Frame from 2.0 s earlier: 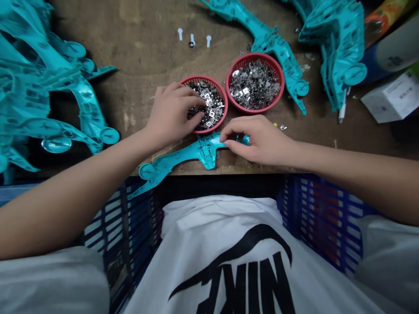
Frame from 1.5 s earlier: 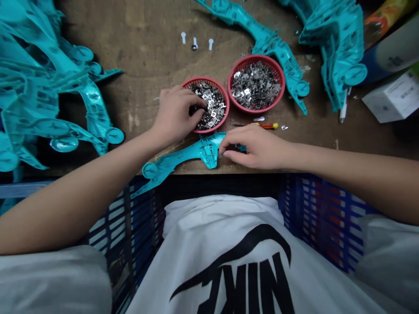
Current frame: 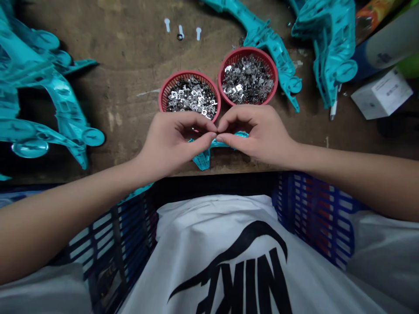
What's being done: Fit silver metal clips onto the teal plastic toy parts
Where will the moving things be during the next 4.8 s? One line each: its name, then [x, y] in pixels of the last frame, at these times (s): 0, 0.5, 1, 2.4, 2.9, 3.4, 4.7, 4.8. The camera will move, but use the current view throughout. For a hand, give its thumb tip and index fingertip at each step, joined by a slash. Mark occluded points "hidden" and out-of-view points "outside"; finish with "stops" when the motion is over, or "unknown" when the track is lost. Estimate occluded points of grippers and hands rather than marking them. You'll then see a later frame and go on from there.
teal plastic toy part: [202, 155] [222, 140] [191, 150] [190, 151] [195, 156] stops
small orange and yellow screwdriver: hidden hidden hidden [239, 122] [247, 119] [227, 142] [231, 144] [232, 144]
silver metal clip: [215, 135] [228, 129] hidden [219, 147] [214, 144] hidden hidden hidden
left hand: [215, 134]/[216, 135] [213, 152]/[224, 146] [211, 163]/[224, 158] [207, 157]/[218, 152] [204, 150]/[208, 150] [205, 150]/[215, 143] [210, 148]/[220, 145] [209, 148]/[220, 144]
right hand: [213, 138]/[215, 136] [218, 132]/[219, 130] [228, 140]/[227, 142] [241, 128]/[239, 129] [239, 126]/[241, 132] [225, 143]/[218, 145] [231, 145]/[232, 150] [230, 144]/[232, 150]

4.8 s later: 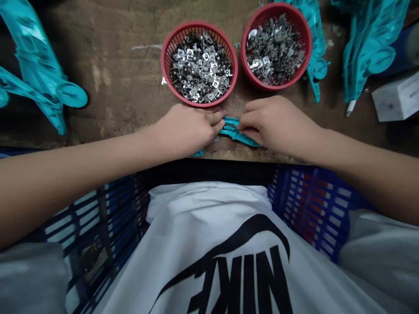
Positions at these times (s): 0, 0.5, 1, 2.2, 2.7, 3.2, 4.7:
small orange and yellow screwdriver: [240, 128] [258, 113] [241, 126] [245, 110] [237, 129] [235, 127] [250, 107]
left hand: [215, 129]/[226, 128] [212, 134]/[213, 132] [212, 134]/[224, 129] [210, 132]/[220, 126] [209, 131]/[213, 128] [211, 134]/[213, 127] [217, 139]/[220, 138]
right hand: [239, 128]/[239, 135] [257, 114]/[248, 118] [252, 113]/[238, 117] [246, 119]/[235, 115] [243, 133]/[238, 136] [243, 134]/[239, 135] [237, 144]/[231, 122]

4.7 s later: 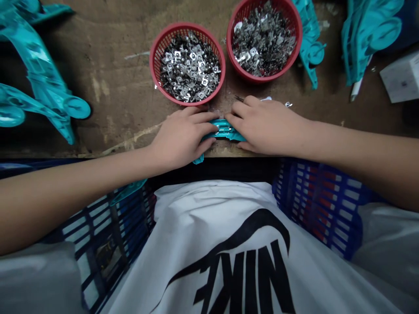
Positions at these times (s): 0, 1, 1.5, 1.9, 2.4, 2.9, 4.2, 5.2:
teal plastic toy part: [201, 141] [198, 139] [196, 145] [197, 147] [194, 146] [196, 141] [203, 138] [202, 138]
left hand: [212, 137]/[217, 136] [210, 135]/[211, 136] [202, 132]/[213, 138] [205, 133]/[210, 140] [193, 68]/[186, 70] unknown
right hand: [234, 141]/[227, 119] [238, 141]/[227, 118] [237, 141]/[225, 118] [237, 141]/[225, 119] [237, 141]/[226, 119] [240, 136]/[231, 120] [246, 134]/[231, 115] [245, 134]/[230, 116]

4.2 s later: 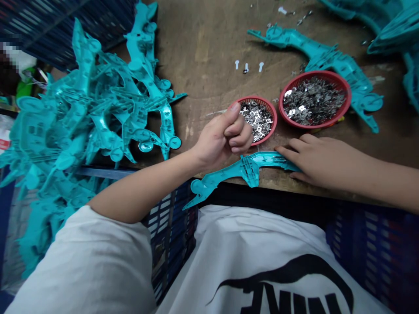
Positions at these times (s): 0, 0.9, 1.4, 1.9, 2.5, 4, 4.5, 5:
teal plastic toy part: [249, 167] [248, 168] [245, 168] [294, 106] [333, 43] [330, 51] stops
left hand: [242, 93]/[225, 131] [250, 137]/[228, 131] [252, 142]/[218, 146] [230, 274]/[213, 272] [235, 199]/[227, 202] [76, 129]/[61, 122] [48, 152]/[31, 155] unknown
right hand: [291, 168]/[275, 150] [290, 168]/[275, 151] [293, 173]/[279, 155] [365, 131]/[345, 96] [350, 87]/[367, 69] [329, 92]/[334, 84] [330, 93]/[335, 70] outside

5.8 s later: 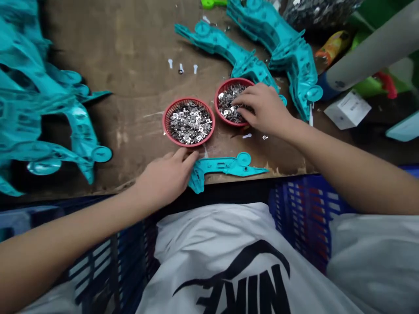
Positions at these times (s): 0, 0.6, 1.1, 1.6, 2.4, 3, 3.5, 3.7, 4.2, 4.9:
teal plastic toy part: [196, 172] [194, 167] [194, 165] [191, 164] [191, 164] [190, 163] [190, 163] [191, 163] [191, 163] [187, 163]
silver metal clip: hidden hidden hidden [248, 104] [228, 139] [224, 142] [220, 143] hidden hidden hidden
left hand: [186, 169]/[197, 156] [180, 192]/[210, 177] [183, 186]/[209, 175] [187, 154]/[191, 152] unknown
right hand: [236, 111]/[226, 106] [235, 116]/[227, 115] [236, 113]/[233, 115] [242, 109]/[241, 106] [218, 145]/[224, 142] [218, 147]/[222, 145] [216, 146]/[216, 147] [218, 147]/[214, 149] [220, 149]/[219, 153] [209, 151]/[203, 142]

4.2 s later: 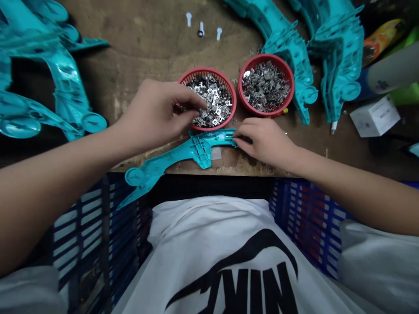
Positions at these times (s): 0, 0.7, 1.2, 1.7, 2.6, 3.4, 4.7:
teal plastic toy part: [200, 149] [200, 149] [200, 149] [210, 146] [203, 150] [197, 147] [200, 147]
small orange and yellow screwdriver: [282, 113] [282, 113] [282, 113] [282, 113] [282, 113] [264, 125] [241, 144]
left hand: [202, 112]/[205, 112] [201, 115]/[211, 122] [214, 142]/[223, 146] [214, 148]/[215, 143] [207, 171]/[216, 167] [212, 161]/[216, 153] [209, 151]/[215, 137]
right hand: [235, 138]/[232, 142] [227, 138]/[220, 127] [217, 143]/[215, 144] [232, 130]/[228, 133] [235, 145]/[226, 147] [268, 124]/[264, 129] [237, 141]/[234, 146]

